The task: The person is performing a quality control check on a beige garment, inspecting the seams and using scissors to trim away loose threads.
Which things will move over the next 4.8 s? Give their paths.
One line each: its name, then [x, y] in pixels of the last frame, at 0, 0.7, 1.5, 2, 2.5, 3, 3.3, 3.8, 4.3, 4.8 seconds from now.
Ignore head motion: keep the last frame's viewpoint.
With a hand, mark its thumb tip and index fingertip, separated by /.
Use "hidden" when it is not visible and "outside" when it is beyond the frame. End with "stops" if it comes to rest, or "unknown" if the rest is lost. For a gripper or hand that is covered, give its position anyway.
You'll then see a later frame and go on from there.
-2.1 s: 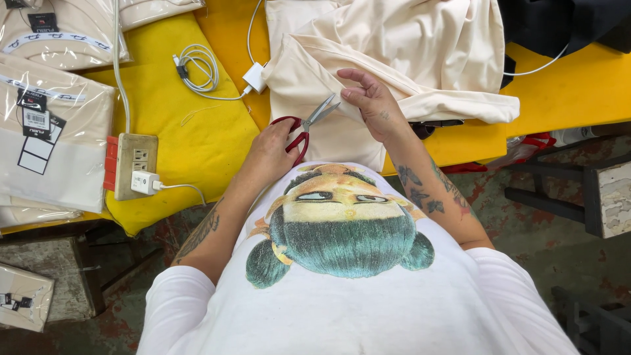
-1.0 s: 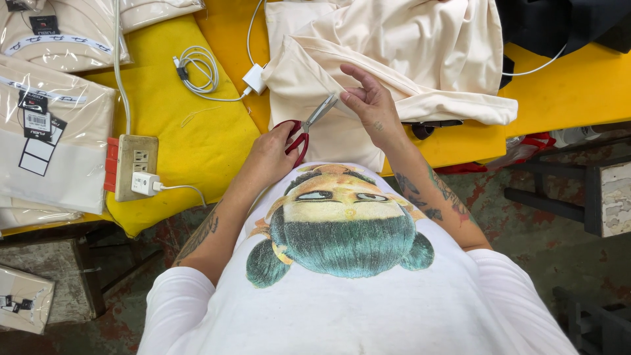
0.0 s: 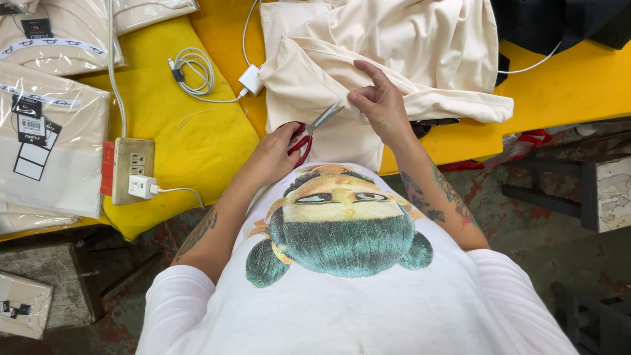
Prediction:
red-handled scissors: [310, 129] [309, 130] [304, 128] [305, 129] [309, 130] [302, 129] [302, 128] [307, 129] [308, 126] [232, 104]
left hand: [297, 151]/[301, 129] [298, 152]/[302, 128] [293, 151]/[294, 126] [295, 151]/[297, 126] [306, 150]/[307, 130] [293, 151]/[296, 127] [292, 150]/[294, 125] [302, 151]/[304, 131] [302, 150]/[306, 131] [238, 130]/[224, 110]
right hand: [350, 94]/[356, 64] [344, 98]/[351, 68] [346, 97]/[354, 66] [343, 98]/[352, 66] [341, 97]/[351, 67] [344, 98]/[354, 66] [344, 99]/[355, 65] [341, 100]/[350, 66] [337, 98]/[346, 68] [344, 97]/[353, 67]

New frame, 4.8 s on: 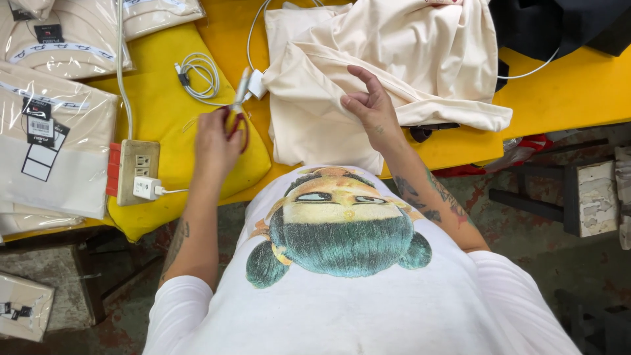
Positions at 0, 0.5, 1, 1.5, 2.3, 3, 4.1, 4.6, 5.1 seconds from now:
red-handled scissors: [237, 106] [216, 124] stops
left hand: [242, 132]/[229, 113] [329, 116]/[332, 111] [332, 109]/[332, 108] [334, 116]/[329, 111] [331, 118]/[329, 113] [336, 123]/[335, 121] [337, 113]/[335, 109] [333, 112]/[328, 103] [333, 118]/[336, 116]
right hand: [346, 100]/[354, 71] [345, 107]/[356, 71] [344, 106]/[361, 73] [344, 106]/[359, 79] [338, 95]/[354, 69] [338, 95]/[357, 68] [336, 101]/[338, 101] [340, 102]/[344, 101] [333, 98]/[348, 81]

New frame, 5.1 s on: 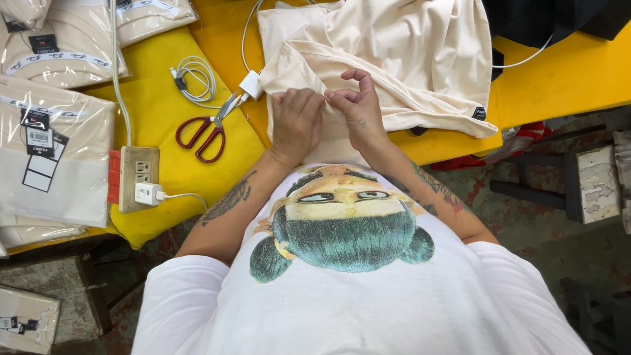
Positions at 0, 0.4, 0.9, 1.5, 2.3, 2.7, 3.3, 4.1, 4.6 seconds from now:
left hand: [329, 114]/[332, 112] [251, 120]/[248, 120] [219, 139]/[208, 123] [317, 117]/[318, 119] [321, 114]/[321, 119] [292, 110]/[295, 121] [323, 121]/[319, 124] [308, 91]/[309, 92] [307, 78]/[308, 80]
right hand: [328, 94]/[343, 77] [329, 95]/[338, 62] [333, 99]/[346, 59] [323, 107]/[346, 63] [325, 102]/[349, 63] [331, 95]/[347, 60] [359, 101]/[356, 109] [360, 106]/[362, 112] [356, 103]/[350, 94]

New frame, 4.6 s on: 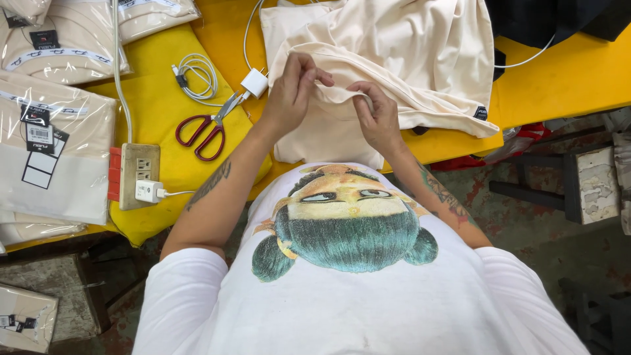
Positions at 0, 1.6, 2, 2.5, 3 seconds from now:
beige garment: [376, 74] [381, 92] [379, 89] stops
right hand: [360, 99]/[355, 90] [385, 128]/[385, 138] [339, 140]/[342, 132] [332, 136]/[328, 142] [327, 136]/[327, 140]

